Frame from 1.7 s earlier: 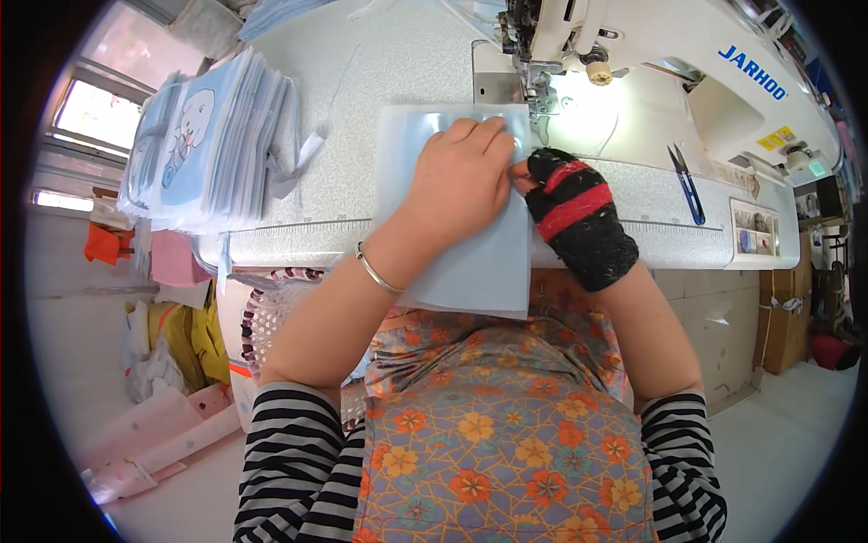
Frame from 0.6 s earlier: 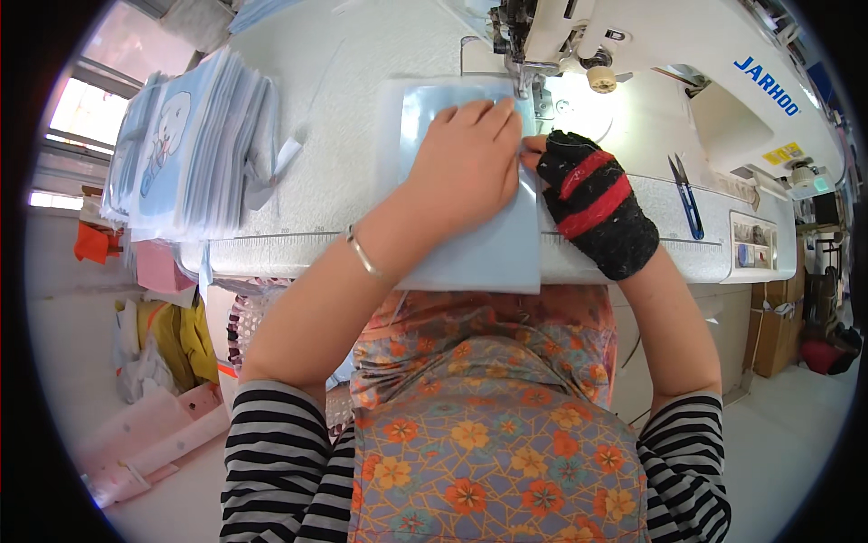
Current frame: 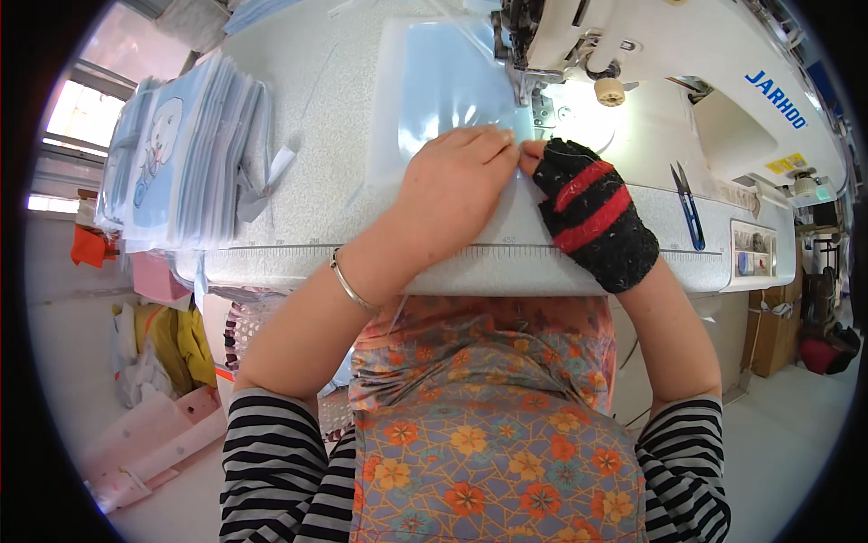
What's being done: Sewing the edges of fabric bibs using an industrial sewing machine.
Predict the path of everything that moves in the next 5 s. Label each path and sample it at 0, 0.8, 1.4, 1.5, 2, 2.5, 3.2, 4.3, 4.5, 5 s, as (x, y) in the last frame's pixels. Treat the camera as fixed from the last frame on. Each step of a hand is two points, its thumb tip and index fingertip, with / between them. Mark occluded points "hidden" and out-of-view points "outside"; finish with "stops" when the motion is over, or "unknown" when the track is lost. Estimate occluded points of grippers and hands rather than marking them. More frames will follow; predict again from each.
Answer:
plain light-blue bib with clear plastic layer: (448, 115) (441, 58) (406, 120) (404, 127) (430, 167) (421, 146) (421, 126) (457, 84) (450, 55) (445, 50)
left hand: (493, 174)/(512, 146) (481, 128)/(506, 109) (474, 136)/(484, 119) (478, 142)/(486, 123) (504, 177)/(513, 136) (486, 143)/(501, 119) (481, 146)/(494, 115) (494, 165)/(507, 140) (486, 137)/(505, 117) (483, 134)/(504, 113)
right hand: (552, 193)/(521, 159) (538, 175)/(516, 137) (543, 170)/(524, 144) (550, 163)/(532, 142) (551, 178)/(526, 149) (522, 189)/(520, 141) (518, 192)/(518, 135) (533, 182)/(526, 144) (531, 180)/(523, 137) (531, 178)/(524, 137)

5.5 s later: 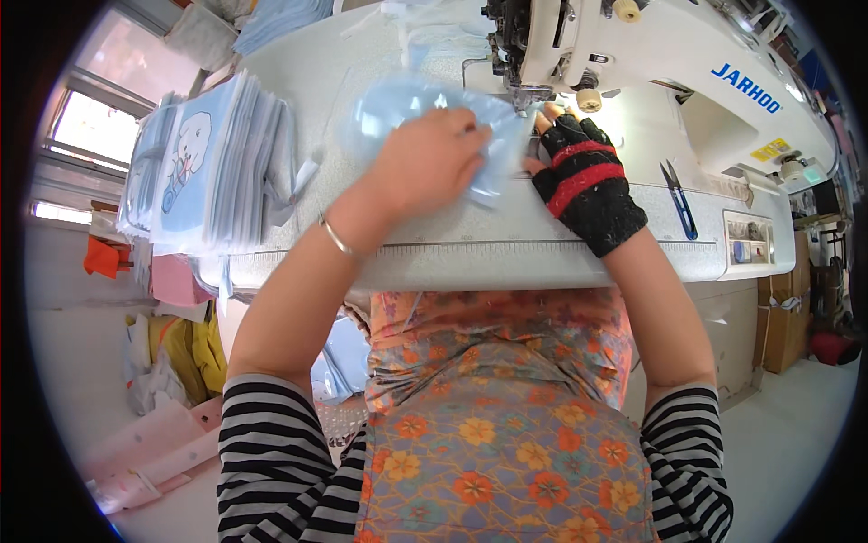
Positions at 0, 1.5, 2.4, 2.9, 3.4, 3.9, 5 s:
plain light-blue bib with clear plastic layer: (434, 136) (421, 82) (348, 357) (348, 357) (348, 357) (348, 357) hidden
light-blue bib with cartoon puppy print: (187, 159) (187, 159) (187, 159) (187, 159) (186, 166) (187, 162) (453, 224)
left hand: (474, 163)/(483, 143) (454, 116)/(454, 104) (355, 343)/(340, 331) (223, 171)/(208, 167) (221, 179)/(216, 163) (197, 168)/(198, 161) (498, 183)/(501, 171)
right hand: (540, 160)/(543, 122) (556, 168)/(530, 147) (574, 137)/(553, 124) (560, 155)/(543, 141) (559, 161)/(541, 146) (560, 161)/(541, 147) (547, 215)/(527, 188)

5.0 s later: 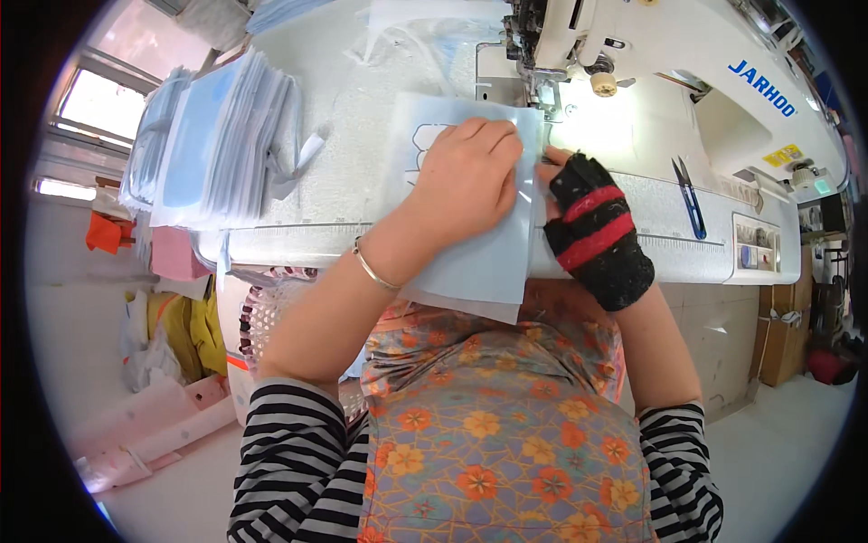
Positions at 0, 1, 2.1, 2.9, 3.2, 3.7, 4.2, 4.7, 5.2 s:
light-blue bib with cartoon puppy print: (461, 204) (456, 215) (479, 191) (464, 80) (466, 56) (462, 56) (439, 148) (421, 121) (432, 120)
translucent trimmed edge strip: hidden hidden hidden hidden hidden hidden hidden outside (444, 19)
left hand: (508, 167)/(513, 154) (509, 165)/(508, 147) (522, 154)/(531, 121) (508, 147)/(520, 133) (493, 122)/(522, 107) (498, 125)/(515, 104) (398, 86)/(388, 67) outside (429, 33)/(429, 23)
right hand: (557, 203)/(538, 174) (534, 195)/(521, 182) (565, 180)/(542, 155) (555, 175)/(530, 139) (549, 169)/(529, 134) (553, 166)/(534, 132) (567, 164)/(538, 139) (554, 179)/(525, 144) (557, 178)/(532, 144)

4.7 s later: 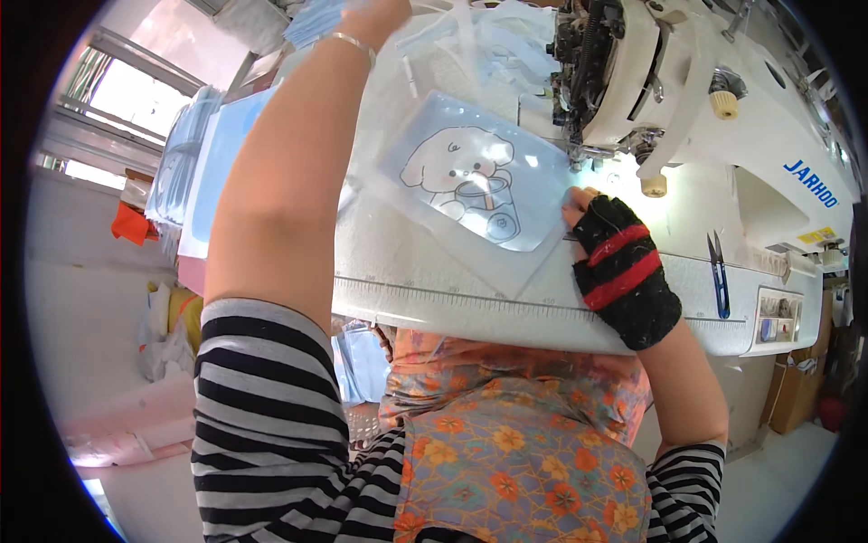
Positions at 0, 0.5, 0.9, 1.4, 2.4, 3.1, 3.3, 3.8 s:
light-blue bib with cartoon puppy print: (468, 183) (478, 182) (477, 183) (480, 180) (492, 205) (491, 197) (493, 189) (491, 164)
translucent trimmed edge strip: (458, 30) (496, 61) (465, 29) (465, 49) (472, 67) hidden hidden hidden
left hand: (414, 6)/outside (479, 73)/(479, 62) outside (396, 22)/(402, 16) (549, 228)/(573, 189) (549, 212)/(569, 187) (549, 212)/(567, 189) (548, 197)/(568, 175)
right hand: (593, 248)/(570, 212) (596, 247)/(576, 212) (595, 248)/(577, 215) (596, 241)/(575, 212) (597, 237)/(582, 210) (584, 234)/(579, 201) stops

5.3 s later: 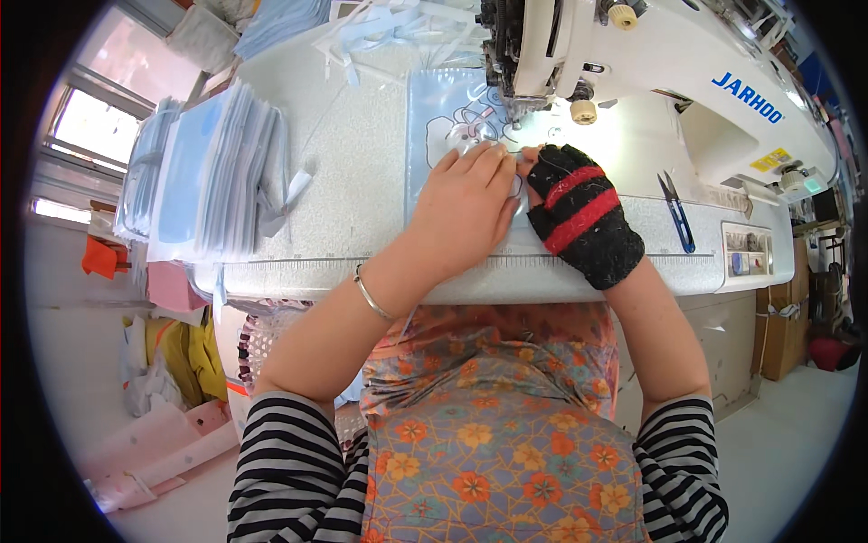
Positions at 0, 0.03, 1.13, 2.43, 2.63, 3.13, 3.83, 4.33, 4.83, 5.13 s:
light-blue bib with cartoon puppy print: (464, 149) (464, 150) (456, 83) (428, 164) (430, 166) (431, 171) (425, 97) (425, 85) (249, 178) (291, 350)
left hand: (508, 202)/(510, 161) (506, 201)/(509, 162) (480, 155)/(502, 135) (495, 191)/(503, 140) (504, 190)/(506, 137) (505, 200)/(508, 152) (484, 143)/(497, 125) (451, 121)/(455, 111) (280, 246)/(270, 217) (317, 376)/(306, 353)
right hand: (538, 192)/(525, 172) (537, 191)/(525, 171) (531, 194)/(518, 159) (528, 182)/(520, 156) (531, 189)/(522, 158) (538, 198)/(521, 174) (534, 190)/(516, 158) (542, 186)/(521, 158) (549, 173)/(530, 155) (566, 141)/(547, 128)

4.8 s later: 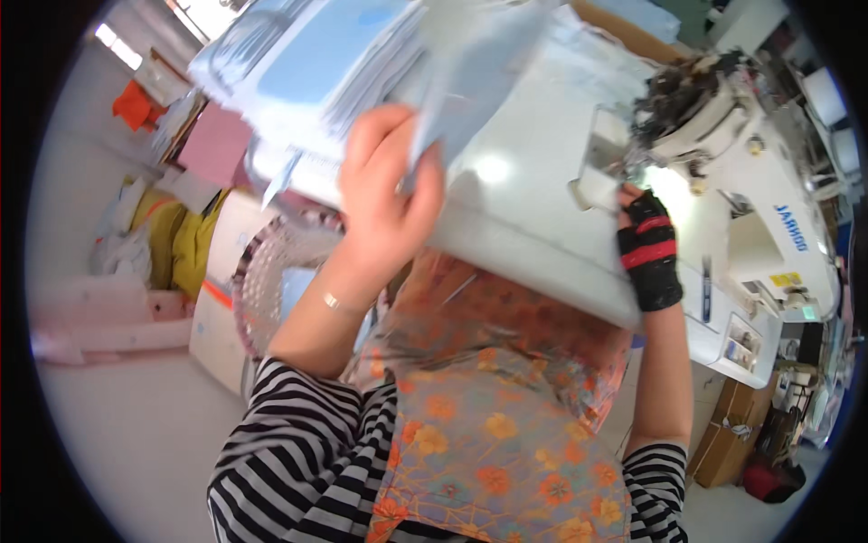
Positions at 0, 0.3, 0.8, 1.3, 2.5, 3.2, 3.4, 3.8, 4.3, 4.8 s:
light-blue bib with cartoon puppy print: (468, 75) (310, 268) (341, 309) (341, 309) hidden hidden hidden hidden hidden hidden
plain light-blue bib with clear plastic layer: (325, 52) (325, 52) (325, 52) (328, 35) (541, 231) (544, 231) (548, 224) (554, 219) (568, 193) (585, 138)
left hand: (423, 153)/(448, 120) (322, 305)/(322, 279) (329, 97)/(317, 68) (328, 53)/(334, 52) (590, 216)/(596, 204) (601, 213)/(619, 183) (604, 203)/(619, 175) (611, 198)/(618, 167) (599, 240)/(615, 202) (595, 197)/(611, 187)
right hand: (628, 214)/(621, 194) (648, 196)/(639, 179) (635, 214)/(630, 195) (628, 215)/(624, 198) (611, 264)/(605, 242) (635, 236)/(628, 210) (626, 227)/(624, 194) (632, 229)/(625, 209) (625, 244)/(620, 218) (622, 239)/(618, 207)

